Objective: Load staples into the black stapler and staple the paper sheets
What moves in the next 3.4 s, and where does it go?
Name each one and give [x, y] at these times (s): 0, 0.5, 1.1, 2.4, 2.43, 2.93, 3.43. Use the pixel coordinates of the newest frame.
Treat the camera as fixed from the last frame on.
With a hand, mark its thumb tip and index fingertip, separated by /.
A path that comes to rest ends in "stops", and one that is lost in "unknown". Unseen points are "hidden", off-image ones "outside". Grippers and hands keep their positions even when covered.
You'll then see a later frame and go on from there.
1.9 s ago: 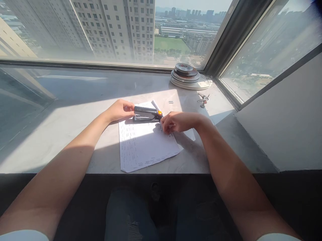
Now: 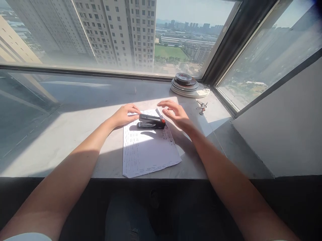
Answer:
black stapler with orange button: [151, 122] [168, 125] stops
left hand: [140, 117]/[142, 116] [135, 106]/[138, 108] [111, 92]/[116, 97] [119, 98]/[109, 106] [120, 98]/[109, 106] [124, 100]/[112, 109] [126, 102]/[114, 108]
right hand: [162, 113]/[158, 108] [167, 132]/[166, 126] [159, 116]/[158, 108] [163, 113]/[161, 105] [165, 111]/[162, 104] [164, 114]/[160, 111] [164, 113]/[161, 111]

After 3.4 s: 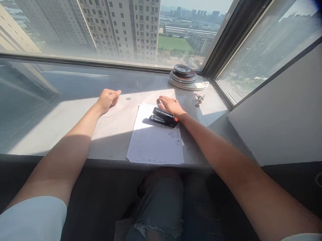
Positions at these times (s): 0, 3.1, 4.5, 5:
left hand: [122, 92]/[110, 97] [122, 95]/[116, 104] [161, 122]/[165, 116] [160, 125]/[165, 118]

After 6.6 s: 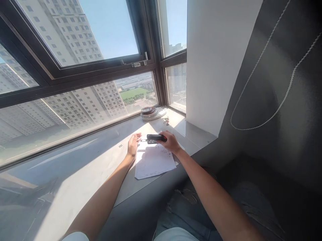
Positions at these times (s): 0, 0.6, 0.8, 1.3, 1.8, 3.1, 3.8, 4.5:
small strip of staples: [121, 145] [121, 145] [121, 145] [121, 145] [121, 145] [121, 145] [128, 143] [136, 140]
small strip of staples: hidden hidden hidden hidden hidden [144, 139] [159, 129] [158, 128]
left hand: [137, 134]/[141, 135] [144, 138]/[146, 138] [145, 139]/[146, 139] [140, 139]/[142, 139] [133, 135]/[136, 134] [145, 138]/[140, 141] [124, 146]/[125, 145] [137, 136]/[137, 138]
right hand: [157, 141]/[158, 137] [160, 140]/[155, 144] [158, 141]/[155, 146] [164, 140]/[159, 139] [155, 145]/[159, 143] [144, 139]/[146, 140] [160, 128]/[159, 129] [155, 146]/[152, 141]

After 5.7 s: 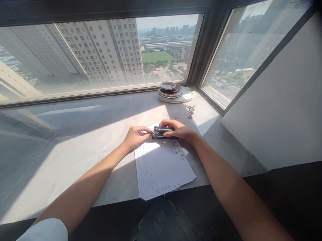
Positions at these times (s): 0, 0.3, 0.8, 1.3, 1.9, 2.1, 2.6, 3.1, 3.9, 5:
black stapler with orange button: [164, 133] [163, 133] [164, 133] [165, 135] [153, 140] [164, 141] [180, 139] [180, 139] [180, 139] [159, 131]
left hand: [152, 135]/[153, 133] [151, 135]/[153, 133] [150, 135]/[151, 136] [153, 143]/[152, 133] [126, 114]/[130, 128] [127, 114]/[126, 127] [129, 117]/[122, 128] [93, 110]/[96, 125] [146, 121]/[141, 129] [149, 124]/[154, 127]
right hand: [163, 135]/[161, 130] [163, 135]/[162, 130] [164, 135]/[162, 130] [167, 137]/[163, 131] [152, 144]/[150, 138] [162, 146]/[160, 141] [173, 125]/[171, 119] [132, 134]/[130, 125] [159, 127]/[155, 118] [161, 137]/[158, 131]

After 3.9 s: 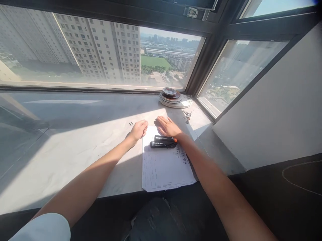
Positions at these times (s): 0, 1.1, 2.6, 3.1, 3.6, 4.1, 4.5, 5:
black stapler with orange button: [164, 142] [160, 132] [160, 126] [158, 123] [164, 120] [161, 134] stops
small strip of staples: hidden hidden hidden hidden [149, 123] [152, 127] [156, 129] [180, 121]
left hand: [150, 120]/[145, 128] [153, 124]/[156, 127] [142, 113]/[151, 122] [149, 120]/[152, 121] [148, 120]/[149, 122] [152, 125]/[153, 128] [155, 130]/[155, 131] [127, 124]/[132, 122]
right hand: [159, 128]/[156, 119] [162, 136]/[160, 131] [163, 127]/[156, 124] [158, 127]/[152, 127] [165, 122]/[163, 118] [157, 134]/[157, 128] [157, 131]/[156, 133] [181, 120]/[177, 120]

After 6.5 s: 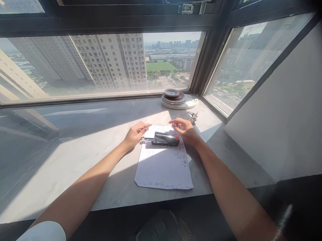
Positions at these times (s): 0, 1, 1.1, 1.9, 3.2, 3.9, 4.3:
black stapler with orange button: [166, 139] [165, 139] [165, 139] [162, 141] [197, 147] [188, 152] [197, 150]
handwritten paper sheets: [163, 159] [163, 159] [163, 159] [163, 159] [158, 156] [152, 151] [152, 151]
left hand: [149, 128]/[152, 126] [150, 142]/[150, 142] [148, 142]/[148, 142] [149, 140]/[152, 136] [148, 135]/[154, 137] [164, 161]/[172, 160] [162, 161]/[171, 164]
right hand: [173, 126]/[169, 125] [171, 131]/[168, 131] [171, 131]/[168, 131] [158, 142]/[160, 141] [196, 148]/[190, 139] [183, 144]/[185, 154] [178, 147]/[180, 152]

